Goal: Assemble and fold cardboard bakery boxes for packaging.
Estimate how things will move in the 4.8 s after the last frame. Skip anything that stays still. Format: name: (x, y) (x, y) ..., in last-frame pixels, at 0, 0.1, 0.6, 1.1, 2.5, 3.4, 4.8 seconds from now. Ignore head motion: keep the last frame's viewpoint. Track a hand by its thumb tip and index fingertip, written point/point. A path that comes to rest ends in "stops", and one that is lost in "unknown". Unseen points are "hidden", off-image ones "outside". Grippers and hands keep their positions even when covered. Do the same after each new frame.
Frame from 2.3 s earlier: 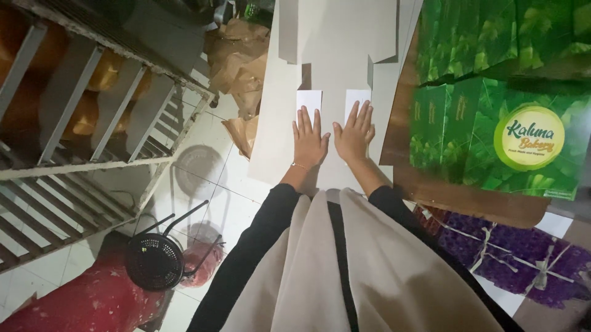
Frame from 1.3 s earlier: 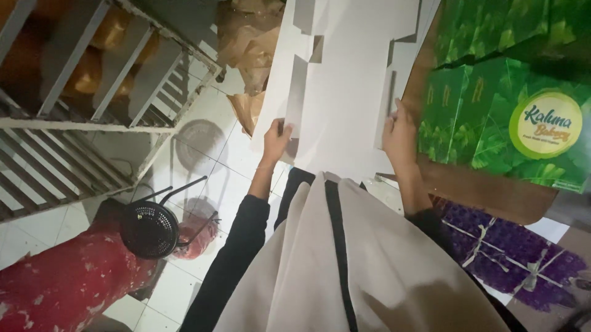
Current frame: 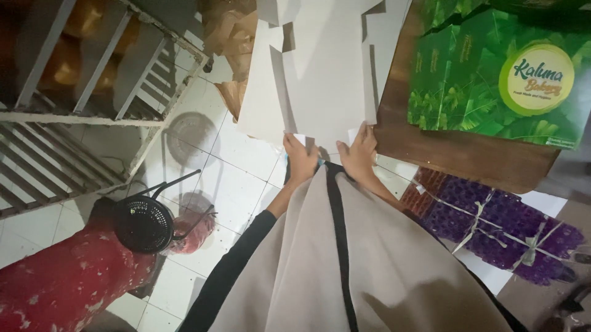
cardboard bakery box, white inside and green outside: (327, 65) (327, 65) (326, 66) (324, 64) (330, 56) (349, 52) (348, 52)
left hand: (314, 146)/(290, 133) (320, 145)/(290, 131) (319, 134)/(287, 129) (288, 142)/(281, 133) (287, 136)/(284, 127) (284, 118)/(287, 107) (302, 114)/(297, 103)
right hand: (339, 142)/(363, 122) (335, 144)/(361, 123) (343, 147)/(351, 125) (355, 142)/(368, 121) (368, 129)/(364, 122) (295, 122)/(298, 120) (316, 117)/(318, 106)

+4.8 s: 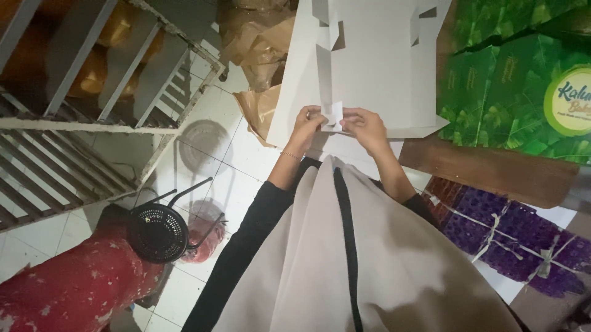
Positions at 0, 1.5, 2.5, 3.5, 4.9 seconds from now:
cardboard bakery box, white inside and green outside: (377, 61) (380, 63) (378, 52) (369, 48) (339, 52)
left hand: (326, 120)/(320, 109) (348, 123)/(334, 106) (343, 117)/(334, 109) (338, 118)/(320, 108) (365, 134)/(369, 128)
right hand: (344, 124)/(345, 113) (359, 129)/(358, 116) (354, 117)/(355, 103) (337, 119)/(337, 110) (374, 118)/(378, 123)

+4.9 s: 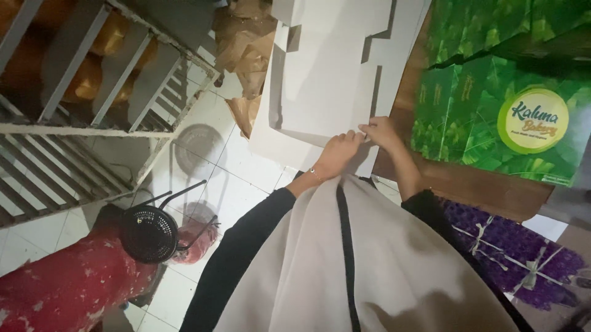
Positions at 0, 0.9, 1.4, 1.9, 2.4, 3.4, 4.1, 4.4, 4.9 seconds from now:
cardboard bakery box, white inside and green outside: (329, 65) (321, 62) (322, 59) (322, 60) (324, 61) (339, 58) (348, 63) (352, 57) (353, 57)
left hand: (352, 144)/(356, 139) (335, 124)/(332, 118) (325, 133)/(325, 118) (325, 136)/(329, 124) (331, 138)/(334, 126) (356, 129)/(361, 122) (296, 91)/(287, 80) (302, 95)/(300, 91) (303, 95)/(301, 96)
right hand: (363, 128)/(368, 133) (345, 120)/(350, 130) (342, 120)/(345, 127) (340, 122)/(344, 131) (338, 123)/(342, 127) (362, 131)/(370, 127) (370, 120)/(378, 94) (323, 62)/(326, 62) (318, 58)/(322, 56)

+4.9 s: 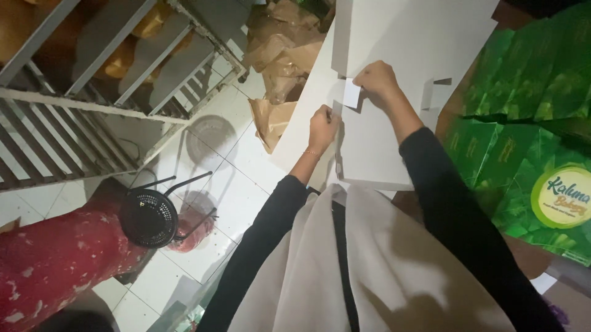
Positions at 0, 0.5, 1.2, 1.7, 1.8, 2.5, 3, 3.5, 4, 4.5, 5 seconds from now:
cardboard bakery box, white inside and green outside: (392, 90) (388, 95) (402, 102) (401, 99) (403, 100) (399, 97) (386, 99) (372, 102) (354, 95) (346, 93) (344, 96)
left hand: (335, 117)/(333, 118) (338, 116)/(335, 115) (346, 121)/(342, 119) (347, 121)/(343, 121) (347, 120)/(343, 120) (347, 129)/(337, 119) (333, 126)/(323, 116) (331, 132)/(327, 125) (310, 110)/(307, 103) (369, 115)/(361, 108) (365, 127)/(364, 118)
right hand: (358, 84)/(361, 83) (355, 114)/(356, 101) (361, 118)/(367, 115) (363, 124)/(366, 113) (360, 122)/(363, 112) (351, 121)/(360, 115) (342, 120)/(342, 114) (334, 127)/(333, 122) (399, 136)/(423, 126) (380, 139)/(382, 128) (386, 136)/(389, 129)

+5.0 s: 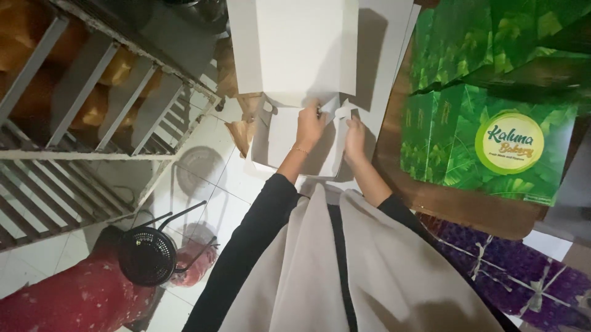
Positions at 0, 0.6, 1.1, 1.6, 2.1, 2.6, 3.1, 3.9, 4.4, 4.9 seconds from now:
cardboard bakery box, white inside and green outside: (299, 90) (295, 91) (299, 90) (298, 90) (296, 92) (300, 94) (298, 100) (301, 99) (301, 95) (321, 78)
left hand: (324, 114)/(321, 106) (325, 118)/(327, 106) (330, 120)/(329, 111) (332, 118)/(333, 114) (325, 115)/(328, 109) (332, 117)/(333, 113) (334, 119)/(336, 118) (327, 123)/(325, 116) (235, 70)/(204, 53) (249, 51)/(242, 38)
right hand: (348, 121)/(352, 115) (343, 116)/(341, 115) (337, 111)/(344, 114) (336, 110)/(340, 116) (344, 108)/(352, 113) (348, 104)/(351, 106) (344, 111)/(348, 113) (337, 123)/(341, 120) (338, 119)/(349, 121) (360, 93)/(363, 92)

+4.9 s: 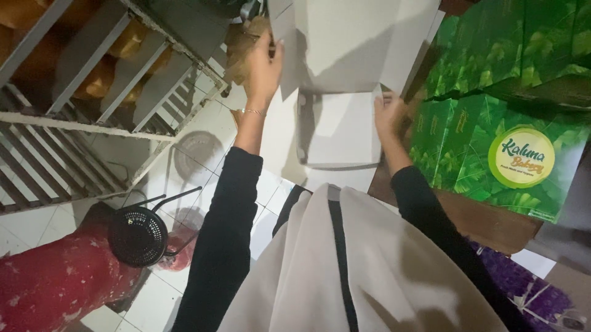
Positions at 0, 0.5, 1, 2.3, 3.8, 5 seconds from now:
cardboard bakery box, white inside and green outside: (344, 81) (349, 75) (357, 79) (368, 87) (363, 85) (343, 83)
left hand: (277, 45)/(271, 32) (288, 58)/(288, 45) (295, 75)/(301, 59) (317, 77)/(320, 67) (314, 85)/(310, 77) (283, 55)/(274, 54)
right hand: (378, 101)/(380, 100) (333, 40)/(340, 63) (328, 42)/(336, 50) (333, 80)/(343, 74) (330, 76)/(326, 72) (405, 75)/(401, 72)

